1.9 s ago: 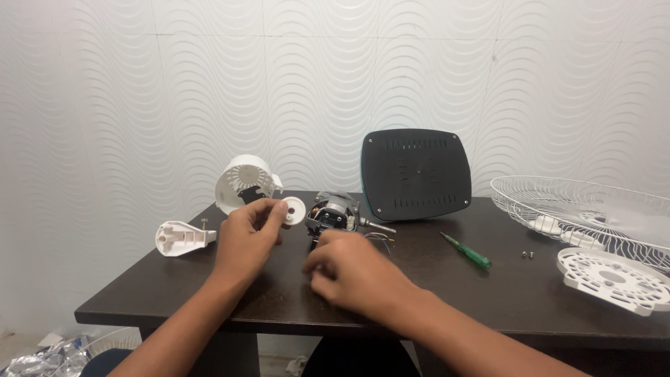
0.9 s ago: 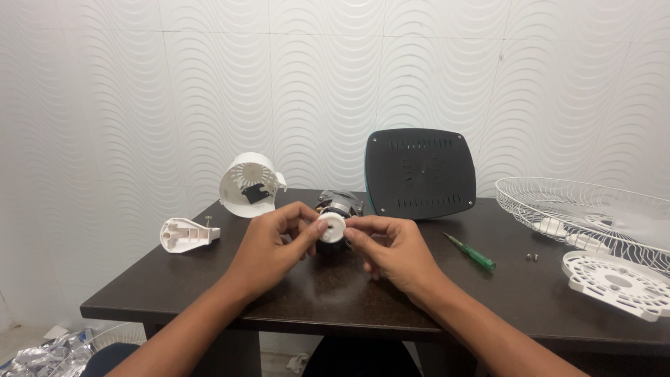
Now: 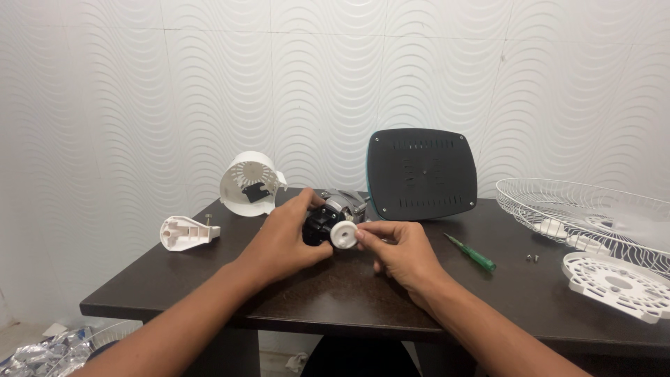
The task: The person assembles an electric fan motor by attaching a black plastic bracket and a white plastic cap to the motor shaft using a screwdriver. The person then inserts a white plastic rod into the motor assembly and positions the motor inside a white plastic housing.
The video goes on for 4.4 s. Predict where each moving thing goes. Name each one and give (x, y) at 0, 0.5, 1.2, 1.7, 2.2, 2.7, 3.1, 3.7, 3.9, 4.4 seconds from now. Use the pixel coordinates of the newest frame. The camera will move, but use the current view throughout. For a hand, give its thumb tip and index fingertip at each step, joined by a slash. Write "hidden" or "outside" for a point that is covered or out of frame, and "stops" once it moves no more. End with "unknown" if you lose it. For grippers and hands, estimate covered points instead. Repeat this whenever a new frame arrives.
round white plastic cap: (344, 235) (338, 236) (322, 235) (319, 231) (318, 223) (322, 238) (323, 234) stops
left hand: (332, 244)/(321, 203) (326, 246)/(316, 204) (306, 236)/(315, 203) (320, 232)/(314, 205) (309, 222)/(314, 205) (307, 216)/(314, 206) (329, 243)/(315, 205) (321, 240)/(315, 203) (321, 242)/(315, 203) (330, 242)/(318, 204)
right hand: (357, 235)/(352, 232) (352, 235)/(347, 230) (332, 254)/(331, 244) (324, 253)/(323, 242) (327, 238)/(328, 229) (333, 236)/(333, 226) (332, 231)/(331, 219) (331, 237)/(329, 231) stops

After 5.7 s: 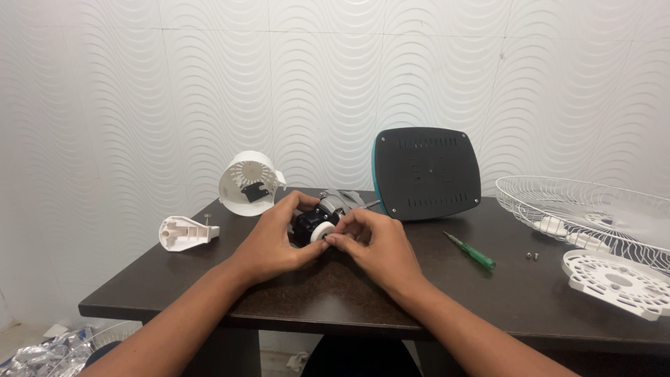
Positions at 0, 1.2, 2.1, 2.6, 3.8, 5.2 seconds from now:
round white plastic cap: (322, 234) (322, 232) (307, 228) stops
green screwdriver: (471, 251) (471, 251) (450, 247) (380, 216) (352, 238) (342, 238)
left hand: (325, 244)/(316, 204) (334, 241)/(316, 204) (322, 234)/(312, 192) (319, 226)/(308, 183) (321, 230)/(322, 208) (317, 234)/(322, 212)
right hand: (330, 239)/(338, 235) (334, 237)/(336, 232) (458, 253)/(459, 249) (389, 222)/(385, 216) (349, 246)/(350, 232) (346, 235)/(355, 237)

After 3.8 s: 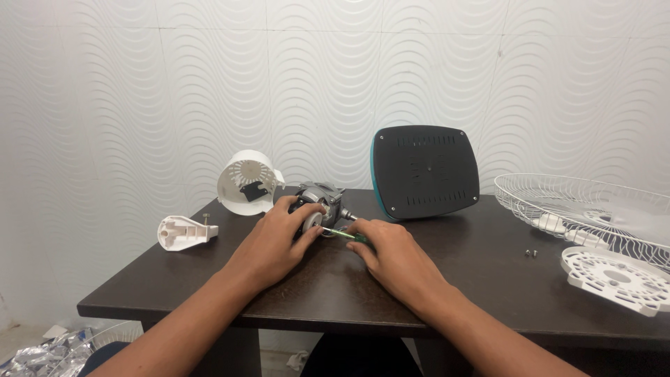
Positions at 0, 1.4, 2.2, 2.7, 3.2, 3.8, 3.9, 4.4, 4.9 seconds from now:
left hand: (320, 229)/(322, 207) (316, 233)/(321, 211) (318, 232)/(322, 206) (317, 234)/(322, 208) (317, 234)/(321, 209) (317, 234)/(317, 209) (317, 234)/(317, 208) (320, 247)/(312, 206) (322, 249)/(312, 205)
right hand: (349, 244)/(349, 231) (346, 234)/(354, 236) (347, 242)/(352, 229) (349, 230)/(358, 232) (351, 233)/(362, 240) (353, 243)/(363, 234) (350, 241)/(362, 237) (346, 242)/(360, 231) (350, 233)/(360, 234)

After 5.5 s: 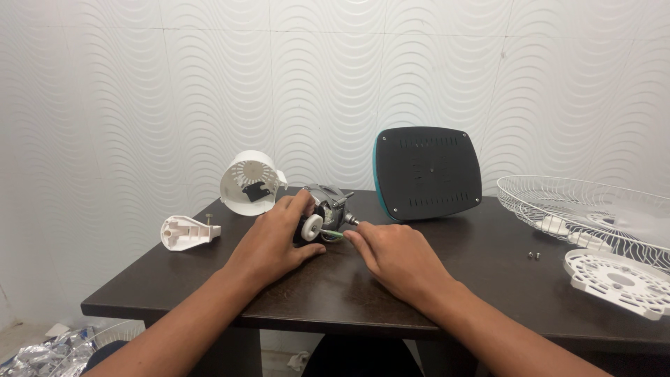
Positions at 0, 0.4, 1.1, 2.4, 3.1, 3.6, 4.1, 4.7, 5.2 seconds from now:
round white plastic cap: (312, 227) (311, 228) (313, 227) (313, 226) (321, 231) (343, 231) stops
green screwdriver: (341, 235) (351, 238) (352, 240) (341, 232) (354, 236) (388, 238) (391, 243) (389, 240) hidden
left hand: (324, 253)/(310, 206) (318, 249)/(322, 214) (317, 243)/(324, 206) (313, 243)/(322, 204) (322, 248)/(329, 210) (340, 250)/(344, 216) (340, 234)/(325, 182) (332, 229)/(304, 190) (310, 195)/(299, 194)
right hand: (347, 234)/(364, 245) (347, 243)/(360, 231) (346, 245)/(360, 235) (341, 242)/(348, 233) (358, 239)/(370, 244) (392, 245)/(405, 242) (400, 232)/(407, 230) (391, 233)/(400, 227) (337, 255)/(354, 199)

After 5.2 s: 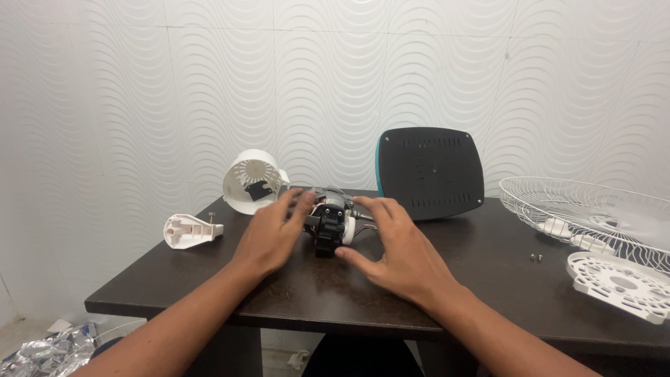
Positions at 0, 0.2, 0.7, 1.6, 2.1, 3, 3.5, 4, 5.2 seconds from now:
electric fan motor: (330, 219) (326, 219) (326, 219) (326, 219) (330, 217) (357, 232) stops
white vented motor housing: (253, 181) (253, 181) (251, 180) (264, 189) (265, 192) (286, 200) stops
white rod with black bracket: (259, 190) (259, 190) (259, 190) (269, 200) (271, 204) (300, 212) (292, 233) (294, 242) (292, 237)
left hand: (313, 193)/(302, 192) (294, 191)/(285, 197) (279, 205)/(272, 204) (296, 232)/(283, 234) (296, 244)/(287, 243) (297, 222)/(293, 211) (271, 230)/(284, 221) (310, 263)/(305, 244) (206, 226)/(196, 226)
right hand: (339, 253)/(357, 197) (338, 261)/(347, 202) (338, 262)/(347, 202) (327, 270)/(339, 196) (323, 254)/(323, 189) (350, 279)/(351, 202) (351, 277)/(351, 202) (348, 276)/(350, 201) (346, 274)/(349, 201)

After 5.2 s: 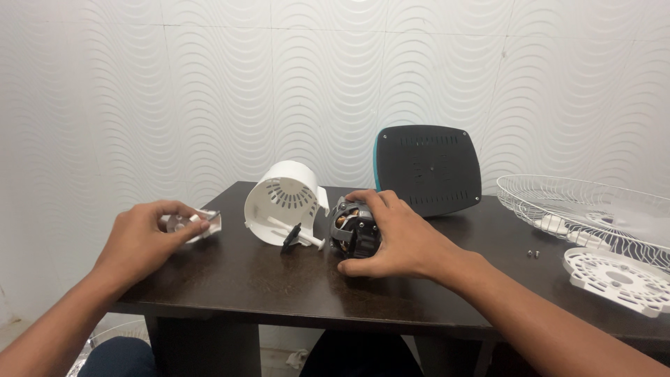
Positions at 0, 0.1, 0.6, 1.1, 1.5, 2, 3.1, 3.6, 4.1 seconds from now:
round white plastic cap: (388, 248) (388, 248) (388, 248) (388, 248) (388, 248) (388, 248) (366, 252) (353, 248) (393, 241)
white rod with black bracket: (293, 235) (293, 235) (293, 235) (293, 235) (293, 235) (293, 235) (287, 237) (284, 209) (280, 218)
white plastic neck joint: (193, 225) (191, 209) (350, 172) (432, 166) (479, 222) stops
left hand: (207, 224)/(196, 224) (206, 210)/(195, 206) (359, 190)/(354, 175) (418, 176)/(412, 148) (309, 150)/(305, 137) (266, 202)/(275, 162) (283, 246)/(298, 233) (286, 216)/(282, 205) (302, 217)/(296, 200)
right hand: (346, 272)/(350, 199) (348, 273)/(351, 201) (369, 191)/(365, 154) (454, 166)/(453, 159) (489, 213)/(494, 209) (458, 199)/(464, 185) (360, 262)/(377, 202) (365, 262)/(384, 202) (397, 250)/(383, 198)

